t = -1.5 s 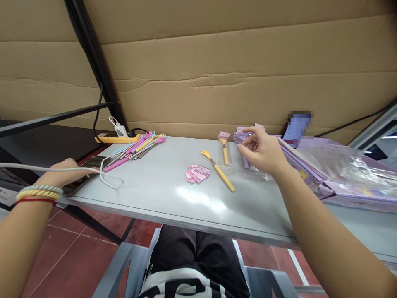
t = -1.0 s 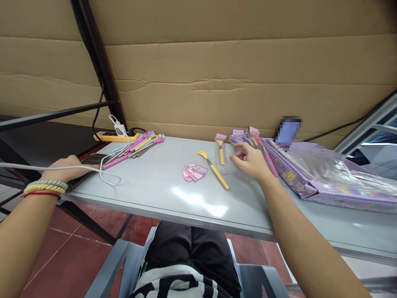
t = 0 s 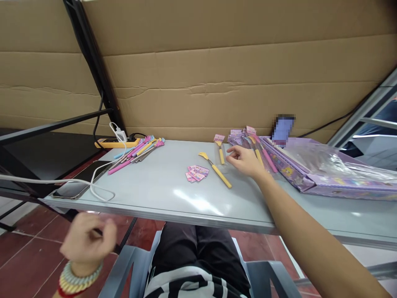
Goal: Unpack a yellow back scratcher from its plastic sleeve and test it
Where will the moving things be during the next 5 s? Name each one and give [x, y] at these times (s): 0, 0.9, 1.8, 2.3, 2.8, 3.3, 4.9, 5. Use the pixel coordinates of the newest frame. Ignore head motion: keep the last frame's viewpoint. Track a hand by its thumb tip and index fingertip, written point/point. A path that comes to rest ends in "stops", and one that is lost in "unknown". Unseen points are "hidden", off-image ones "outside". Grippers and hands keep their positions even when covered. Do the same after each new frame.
yellow telescopic back scratcher: [213, 166] [212, 158] [212, 155] [214, 158] [216, 131] [243, 139] [284, 132] [263, 140]
yellow handle grip: hidden hidden hidden hidden hidden hidden [154, 136] [146, 136]
left hand: [109, 217]/[104, 224] [202, 157]/[205, 150] [156, 138]/[157, 140] [204, 156]/[217, 134] [211, 147]/[208, 149] [233, 165]/[223, 164] [159, 137]/[158, 136] [150, 137]/[149, 136]
right hand: [228, 157]/[227, 155] [213, 161]/[215, 164] [268, 176]/[276, 186] [220, 163]/[222, 167] [210, 134]/[210, 138] [220, 136]/[232, 139] [321, 95]/[284, 136] [291, 106]/[269, 140]

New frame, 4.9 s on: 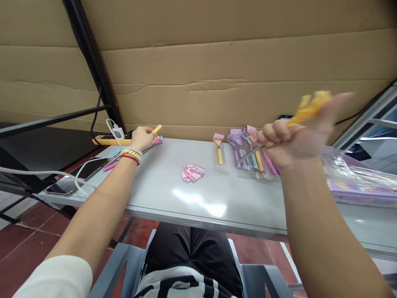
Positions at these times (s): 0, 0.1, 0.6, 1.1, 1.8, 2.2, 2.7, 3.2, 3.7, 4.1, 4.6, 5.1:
yellow telescopic back scratcher: [282, 132] [261, 140] [251, 150] [205, 158] [214, 129] [217, 140] [155, 143] [151, 145] [149, 148] stops
yellow telescopic back scratcher: [219, 151] [219, 151] [219, 151] [219, 151] [219, 151] [219, 151] [219, 151] [219, 151] [219, 151] [219, 151] [219, 151] [207, 147]
clear plastic sleeve with pink label: [220, 153] [220, 153] [220, 153] [220, 153] [220, 153] [220, 153] [220, 153] [220, 153] [220, 153] [220, 153] [220, 153] [207, 148]
yellow handle grip: [151, 134] [143, 133] [135, 142] [139, 146] stops
left hand: [155, 135]/[155, 134] [146, 135]/[146, 134] [139, 142]/[138, 140] [170, 132]/[177, 131] [210, 142]/[205, 140] [205, 150]/[207, 153] [153, 147]/[150, 147] [152, 146]/[149, 145] [177, 153]/[179, 153] [187, 159]/[188, 162] [188, 159]/[189, 161] [190, 160]/[190, 162]
right hand: [324, 92]/[283, 137] [291, 105]/[267, 141] [265, 135]/[249, 158] [205, 159]/[216, 170] [214, 122]/[212, 140] [223, 129]/[214, 139] [218, 138]/[216, 148] [222, 139]/[221, 150] [219, 147]/[221, 152] [232, 152]/[233, 152] [242, 155]/[242, 151] unknown

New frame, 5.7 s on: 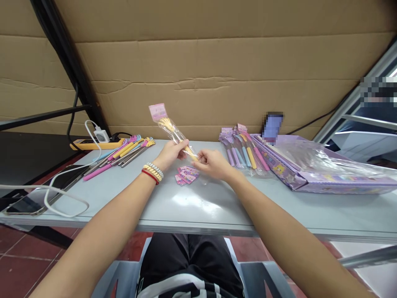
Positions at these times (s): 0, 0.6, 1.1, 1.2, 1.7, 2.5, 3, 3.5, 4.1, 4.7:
yellow telescopic back scratcher: [179, 141] [172, 138] [178, 141] [181, 137] [194, 149] [215, 140] [207, 149] [216, 150] [224, 152] [241, 144]
clear plastic sleeve with pink label: [176, 137] [166, 135] [171, 139] [169, 136] [169, 140] [184, 156] [207, 194] stops
yellow handle grip: hidden hidden hidden hidden hidden [227, 160] [195, 162] [205, 158] [209, 160] [209, 159]
left hand: [190, 139]/[188, 149] [183, 132]/[183, 141] [176, 129]/[175, 137] [168, 125]/[167, 131] [173, 130]/[167, 132] [187, 146]/[187, 151] [200, 147]/[198, 159] [209, 158]/[206, 164] [224, 165]/[211, 165] [225, 164]/[203, 170]
right hand: [193, 163]/[199, 162] [199, 154]/[199, 153] [205, 147]/[205, 148] [209, 144]/[210, 146] [208, 154]/[212, 157] [212, 140]/[216, 149] [200, 149]/[205, 153] [218, 134]/[221, 146] [215, 139]/[230, 150] [237, 129]/[259, 142]

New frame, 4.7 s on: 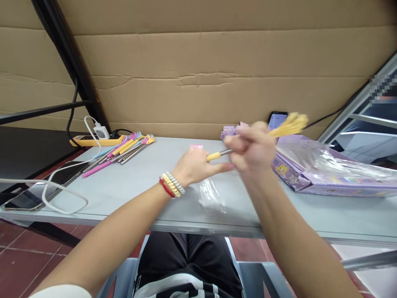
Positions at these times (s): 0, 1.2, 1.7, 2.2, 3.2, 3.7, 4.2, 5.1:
yellow telescopic back scratcher: [248, 144] [283, 147] outside [248, 209] [226, 153] [226, 141] [199, 146] [143, 141]
yellow handle grip: [210, 158] [215, 176] outside [136, 162] [129, 150] [127, 145] [127, 145] hidden
left hand: [227, 164]/[203, 170] [241, 189]/[207, 185] outside [145, 158]/[143, 165] [142, 137]/[140, 137] [193, 153]/[198, 149] [175, 147]/[173, 150] [140, 146]/[140, 144]
right hand: [241, 127]/[263, 141] [228, 148]/[251, 164] unknown

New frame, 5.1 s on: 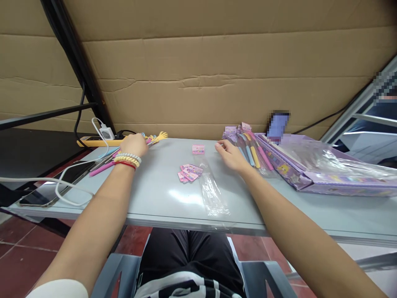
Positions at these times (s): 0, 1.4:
right hand: [215, 145]/[214, 146] [198, 167]/[199, 163]

